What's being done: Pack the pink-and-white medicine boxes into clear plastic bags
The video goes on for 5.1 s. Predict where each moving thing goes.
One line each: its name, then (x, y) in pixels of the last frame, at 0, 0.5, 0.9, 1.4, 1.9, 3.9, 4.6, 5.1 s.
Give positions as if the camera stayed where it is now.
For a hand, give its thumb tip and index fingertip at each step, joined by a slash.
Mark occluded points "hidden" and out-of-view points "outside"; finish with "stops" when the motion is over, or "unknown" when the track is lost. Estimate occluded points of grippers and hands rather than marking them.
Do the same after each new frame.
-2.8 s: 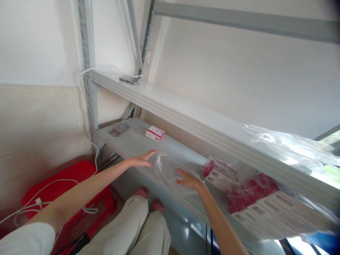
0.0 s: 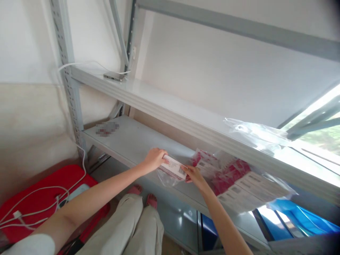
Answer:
pink-and-white medicine box: (173, 168) (170, 159) (170, 157) (171, 154) (165, 165) stops
clear plastic bag: (169, 178) (169, 178) (169, 178) (169, 178) (172, 158) (166, 164) stops
left hand: (168, 161)/(167, 157) (164, 153)/(166, 150) stops
right hand: (181, 165)/(179, 166) (176, 159)/(175, 157) (177, 156)/(176, 154) (178, 157)/(179, 153) (187, 164)/(187, 166) unknown

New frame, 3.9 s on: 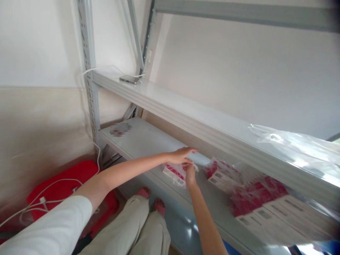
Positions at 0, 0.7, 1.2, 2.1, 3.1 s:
pink-and-white medicine box: (174, 174) (174, 174) (174, 174) (174, 174) (185, 169)
left hand: (192, 162)/(198, 157) (181, 162)/(181, 162) (184, 172)/(189, 157) (183, 159)/(183, 162) (166, 172)/(167, 159)

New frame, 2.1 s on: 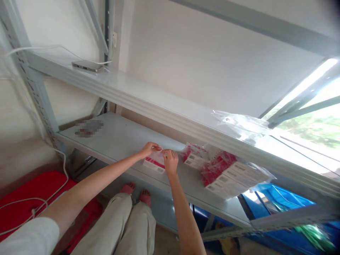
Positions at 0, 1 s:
left hand: (161, 150)/(161, 152) (146, 165)/(147, 151)
right hand: (165, 153)/(162, 153) (161, 171)/(167, 164)

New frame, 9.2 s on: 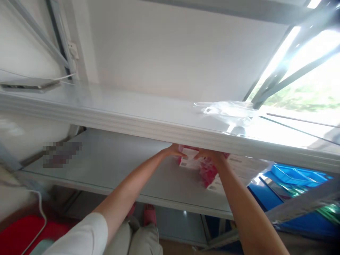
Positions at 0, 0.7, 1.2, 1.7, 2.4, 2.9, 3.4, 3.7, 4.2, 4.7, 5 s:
pink-and-white medicine box: hidden hidden (129, 170) (127, 172) (127, 172) (127, 172) (127, 172) (127, 172) (127, 173) (133, 168) (136, 167)

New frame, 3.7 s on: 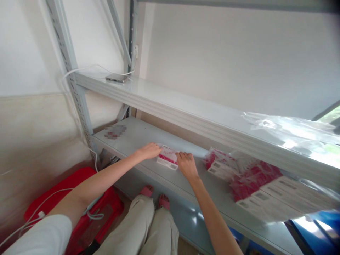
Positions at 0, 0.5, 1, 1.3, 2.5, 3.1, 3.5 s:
left hand: (159, 151)/(158, 152) (163, 171)/(162, 166) (160, 159)/(162, 154) (160, 164)/(167, 148) (156, 164)/(160, 158) (163, 167)/(164, 144) (162, 169)/(163, 146)
right hand: (178, 159)/(176, 156) (166, 156)/(163, 157) (180, 162)/(177, 164) (178, 157)/(178, 154) (178, 175)/(176, 168) (172, 162)/(177, 147) (174, 167)/(177, 149)

